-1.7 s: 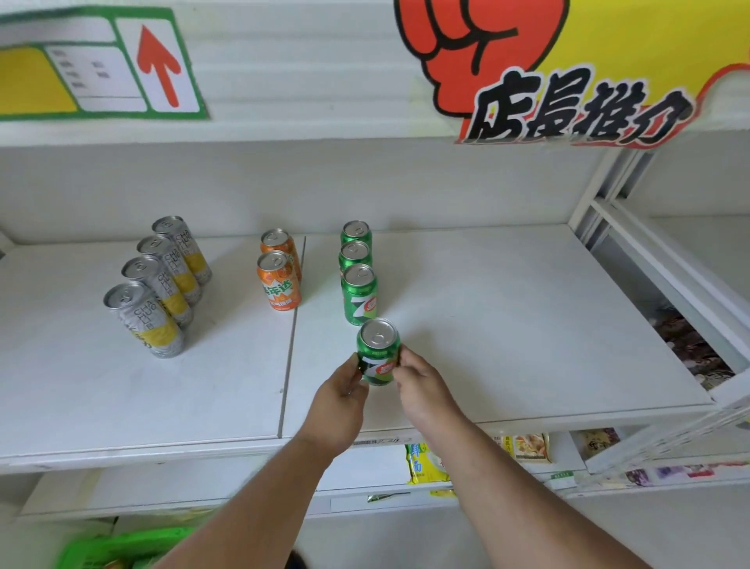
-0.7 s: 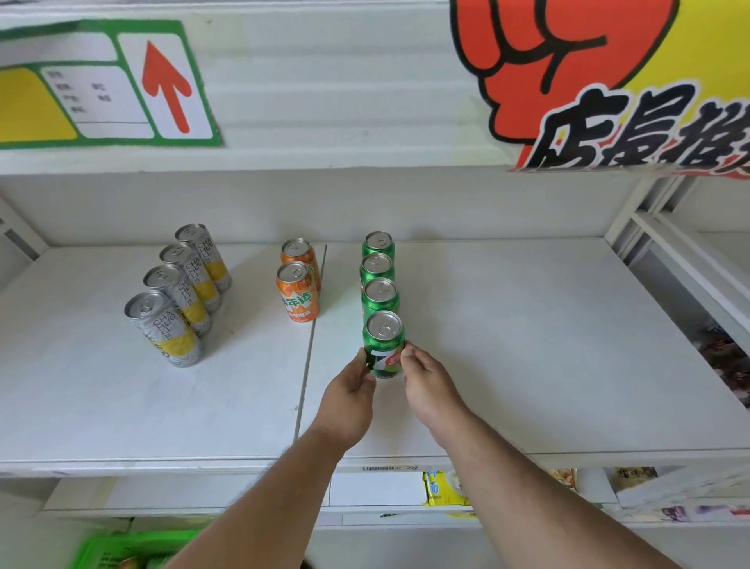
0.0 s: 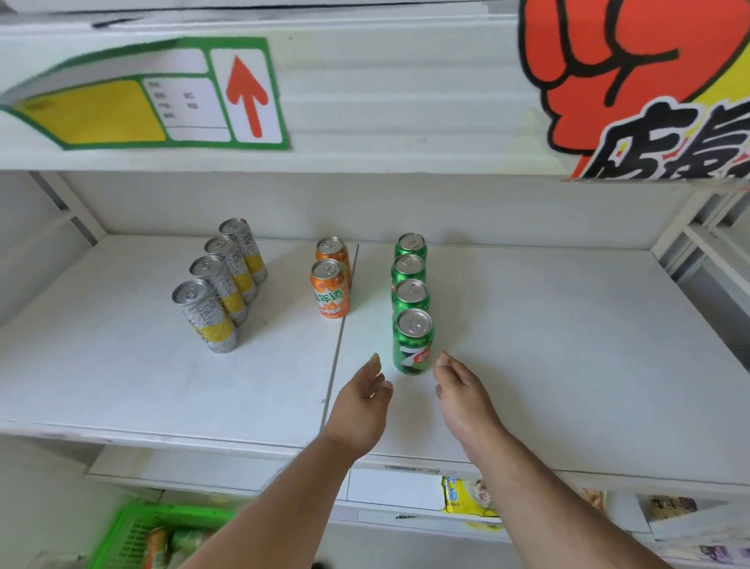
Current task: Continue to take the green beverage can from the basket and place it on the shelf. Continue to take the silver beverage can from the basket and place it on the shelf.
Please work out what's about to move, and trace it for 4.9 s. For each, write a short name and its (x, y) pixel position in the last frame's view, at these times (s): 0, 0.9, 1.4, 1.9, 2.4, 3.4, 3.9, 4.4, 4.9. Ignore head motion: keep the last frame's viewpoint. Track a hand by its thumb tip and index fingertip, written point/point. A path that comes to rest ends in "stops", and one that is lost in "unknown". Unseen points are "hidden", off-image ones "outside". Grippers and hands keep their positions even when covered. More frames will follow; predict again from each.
tall silver can with yellow band: hidden (241, 562) (241, 562) (241, 562) (241, 562) (241, 562) (248, 554) (233, 565) outside
left hand: (386, 382)/(374, 356) outside outside outside outside outside outside outside outside
right hand: (435, 358)/(433, 351) outside outside outside outside outside outside outside outside

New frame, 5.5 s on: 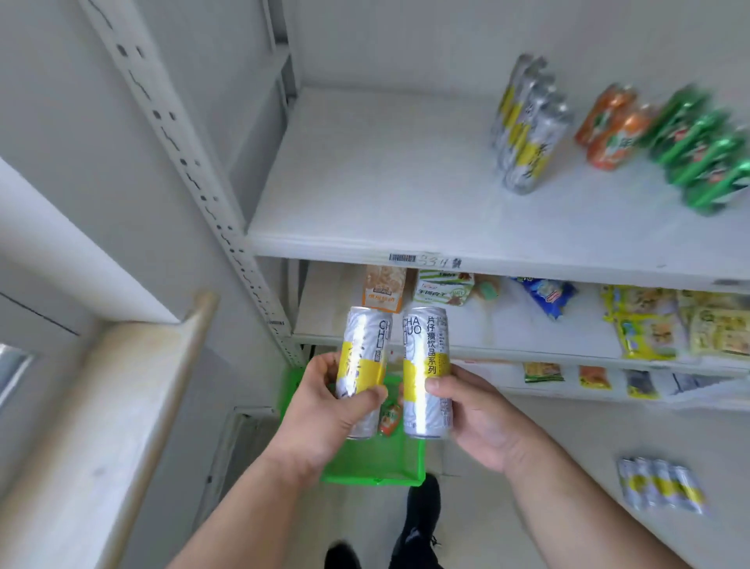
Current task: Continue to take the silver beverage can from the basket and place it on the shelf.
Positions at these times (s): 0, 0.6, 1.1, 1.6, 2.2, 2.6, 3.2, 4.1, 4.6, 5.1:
tall silver can with yellow band: (362, 371) (487, 348) (679, 309) outside (651, 218) (600, 203) (566, 199) (597, 190) (567, 198) (550, 197)
tall silver can with yellow band: (427, 371) (581, 362) outside outside (713, 232) (682, 215) outside outside stops
left hand: (382, 396)/(358, 367) (534, 387)/(503, 335) outside/(675, 298) outside (701, 234)/(653, 211) (623, 222)/(610, 200) (585, 225)/(570, 201) (615, 217)/(603, 190) (582, 225)/(567, 201) (567, 227)/(541, 198)
right hand: (421, 394)/(404, 375) (555, 375)/(559, 346) outside/(728, 321) outside (700, 244)/(702, 221) (670, 226)/(665, 211) (728, 216)/(749, 200) outside (597, 221)/(574, 211) (565, 223)/(546, 206)

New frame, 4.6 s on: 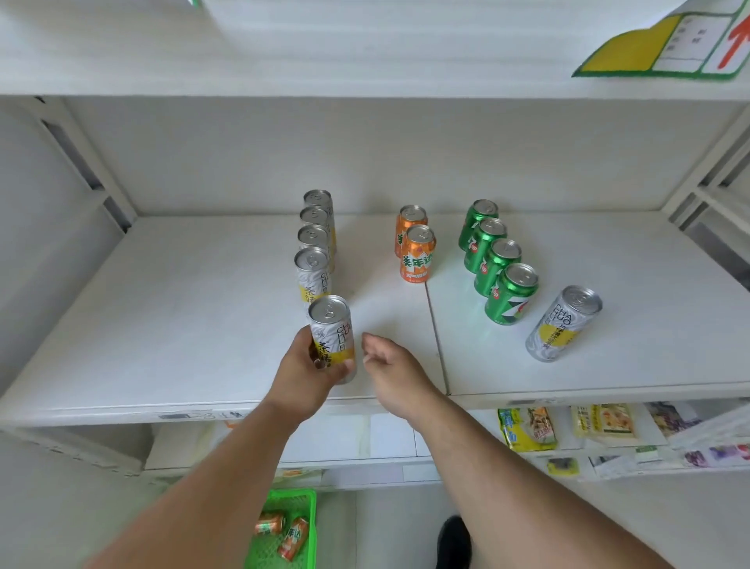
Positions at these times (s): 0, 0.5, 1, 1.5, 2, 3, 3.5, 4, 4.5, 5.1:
tall silver can with yellow band: (333, 338) (322, 335) (322, 338) (315, 314) stops
tall silver can with yellow band: (562, 323) (562, 323) (562, 323) (562, 323) (562, 323) (562, 323) (575, 322) (611, 316) (609, 309) (578, 252)
left hand: (349, 367)/(335, 340) (341, 367)/(315, 336) (298, 389)/(317, 343) (295, 353)/(306, 322) (299, 354)/(295, 322) (551, 368)/(531, 344) (557, 358)/(568, 329) (590, 351)/(588, 320) (586, 344)/(597, 320) (564, 288)/(572, 266)
right hand: (367, 359)/(353, 344) (337, 363)/(319, 344) (339, 363)/(319, 345) (326, 339)/(309, 311) (324, 334)/(311, 313) (608, 369)/(592, 359) (595, 335)/(576, 337) (628, 331)/(613, 329) (616, 322)/(603, 319) (588, 262)/(559, 266)

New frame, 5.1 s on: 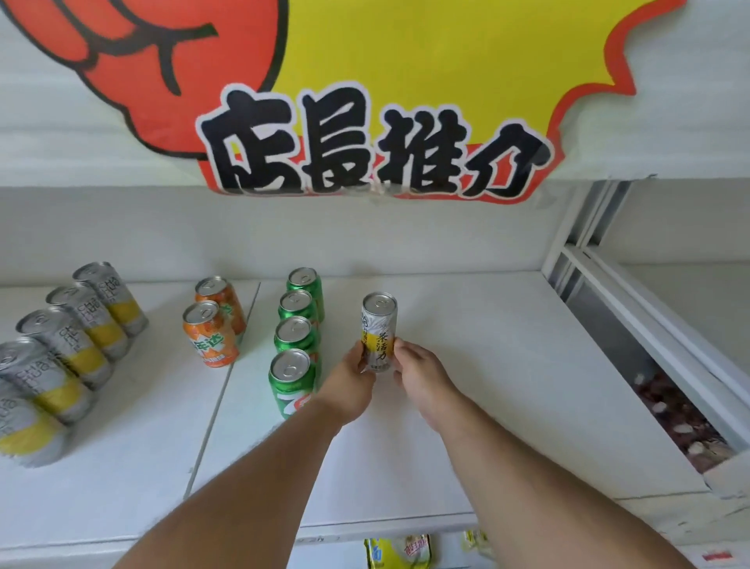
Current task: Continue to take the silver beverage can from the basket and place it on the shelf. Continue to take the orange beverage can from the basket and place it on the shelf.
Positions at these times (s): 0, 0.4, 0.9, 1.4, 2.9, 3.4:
tall silver can with yellow band: (377, 332) (385, 305) (388, 297) stops
left hand: (369, 375)/(387, 346) (378, 346)/(387, 319) (381, 335)/(384, 306) (375, 396)/(364, 359) outside outside
right hand: (394, 343)/(377, 346) (399, 318)/(383, 324) (405, 313)/(393, 327) (400, 363)/(398, 377) outside outside

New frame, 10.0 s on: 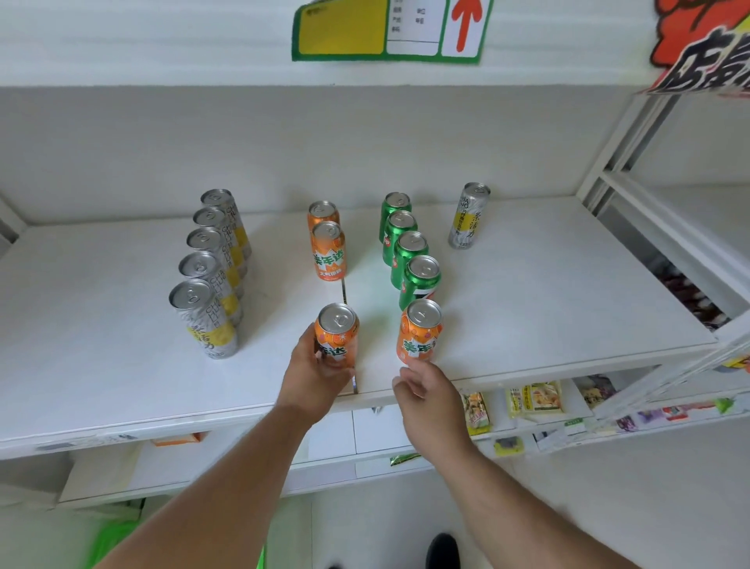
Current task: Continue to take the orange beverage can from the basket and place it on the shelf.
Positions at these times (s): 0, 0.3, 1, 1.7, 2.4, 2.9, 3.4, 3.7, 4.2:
orange Mirinda can: (336, 337) (337, 337) (338, 333) (336, 331) (333, 310) (334, 275) stops
left hand: (352, 375)/(335, 331) (309, 358)/(302, 337) (311, 369)/(316, 343) (312, 371)/(320, 340) (315, 346)/(320, 318) (318, 307)/(328, 284) (318, 305)/(321, 284) (317, 332)/(312, 312) (358, 365)/(359, 344)
right hand: (398, 383)/(400, 365) (372, 344)/(356, 355) (362, 346)/(348, 332) (359, 342)/(355, 328) (353, 318)/(343, 311) (352, 280)/(344, 279) (353, 277)/(347, 275) (341, 307)/(332, 315) (409, 375)/(401, 378)

